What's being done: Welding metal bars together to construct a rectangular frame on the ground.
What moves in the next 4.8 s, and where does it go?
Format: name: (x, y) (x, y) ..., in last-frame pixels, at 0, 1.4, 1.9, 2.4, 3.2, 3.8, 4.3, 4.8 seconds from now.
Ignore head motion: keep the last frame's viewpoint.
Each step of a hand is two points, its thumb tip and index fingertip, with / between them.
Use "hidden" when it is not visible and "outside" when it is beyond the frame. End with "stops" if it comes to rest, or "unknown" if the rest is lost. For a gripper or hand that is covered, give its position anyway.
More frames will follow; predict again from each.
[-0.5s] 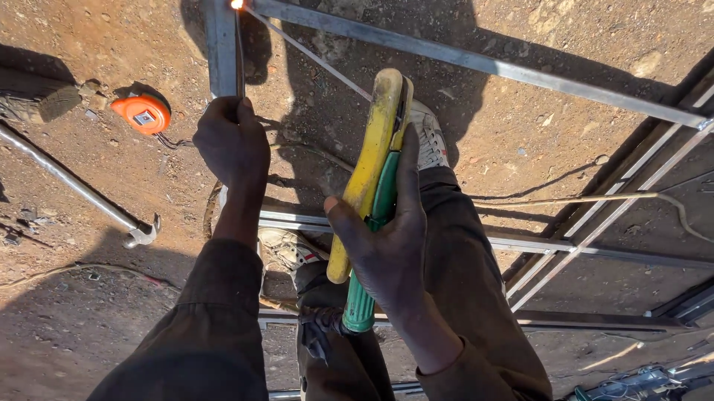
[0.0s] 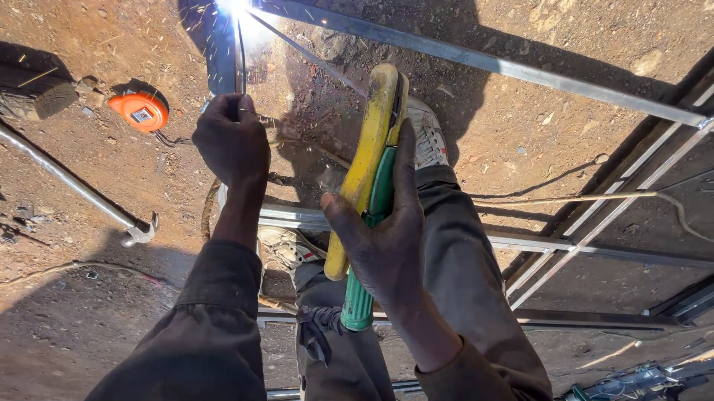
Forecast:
yellow and green electrode holder: (366, 189) (358, 176) (359, 173) (358, 175) (363, 178) stops
gray coated welding electrode: (307, 53) (301, 34) (309, 30) (299, 33) (302, 37) (304, 41) (313, 36) (304, 46)
right hand: (329, 196)/(410, 124) (321, 186)/(406, 109) (322, 184)/(411, 110) (319, 182)/(404, 109) (325, 185)/(409, 111) (327, 187)/(410, 114) (329, 187)/(413, 115) (328, 190)/(405, 113)

